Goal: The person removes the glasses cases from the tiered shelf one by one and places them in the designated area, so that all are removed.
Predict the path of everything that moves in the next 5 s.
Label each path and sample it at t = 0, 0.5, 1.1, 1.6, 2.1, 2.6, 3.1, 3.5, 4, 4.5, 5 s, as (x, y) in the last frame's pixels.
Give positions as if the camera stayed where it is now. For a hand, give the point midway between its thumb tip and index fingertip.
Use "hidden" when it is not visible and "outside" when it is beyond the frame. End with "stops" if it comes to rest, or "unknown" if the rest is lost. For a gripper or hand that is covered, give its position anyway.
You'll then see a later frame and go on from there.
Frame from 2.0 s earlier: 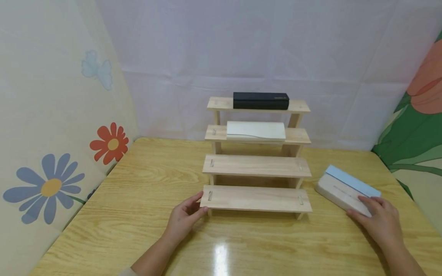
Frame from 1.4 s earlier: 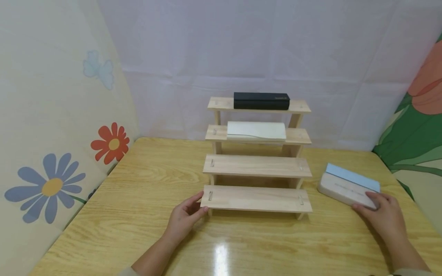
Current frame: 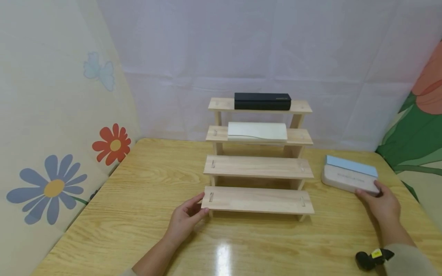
light blue glasses case: (352, 166) (352, 162) (340, 161) stops
right hand: (352, 182) (353, 178) (351, 177) (352, 170) (345, 162) (337, 151) (328, 142) (320, 136) (309, 131) (298, 128) (285, 127)

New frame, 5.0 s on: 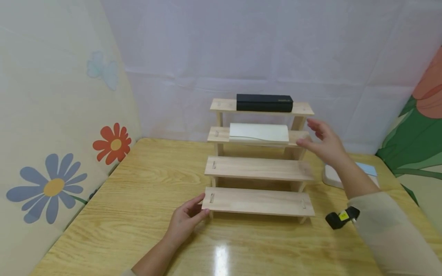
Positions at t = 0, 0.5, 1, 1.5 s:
right hand: (286, 129) (274, 130) (264, 130) (257, 130)

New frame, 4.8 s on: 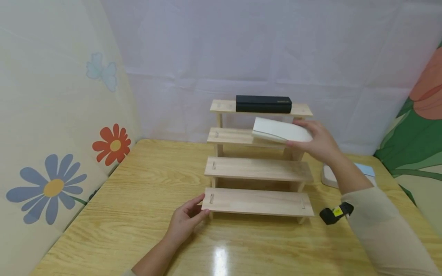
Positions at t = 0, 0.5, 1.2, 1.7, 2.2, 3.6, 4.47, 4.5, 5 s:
white glasses case: (282, 132) (292, 133) (308, 134) (319, 134) (330, 134) (358, 152) (356, 171) (356, 172) (354, 180)
right hand: (274, 132) (285, 132) (300, 134) (311, 133) (323, 134) (351, 152) (350, 172) (349, 172) (346, 181)

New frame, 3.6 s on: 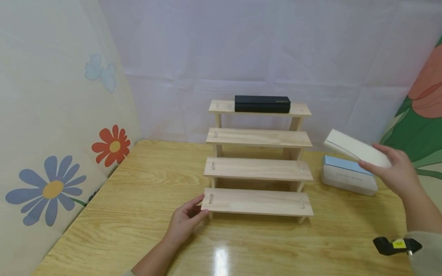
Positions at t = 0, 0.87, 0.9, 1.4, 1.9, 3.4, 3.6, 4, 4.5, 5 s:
white glasses case: (356, 151) (356, 171) (355, 171) (353, 179) (353, 187) (350, 199) stops
right hand: (350, 151) (349, 171) (349, 171) (346, 180) (346, 187) (342, 198) stops

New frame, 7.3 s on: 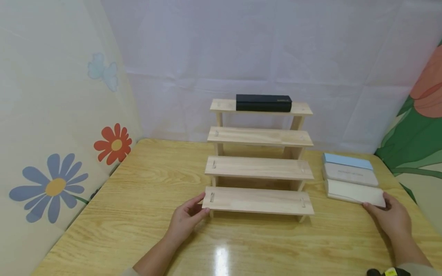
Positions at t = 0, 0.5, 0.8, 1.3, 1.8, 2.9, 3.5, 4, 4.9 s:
right hand: (359, 194) (361, 192) (359, 192) (356, 183) (351, 174) (334, 147) (324, 131) (314, 120) (294, 102)

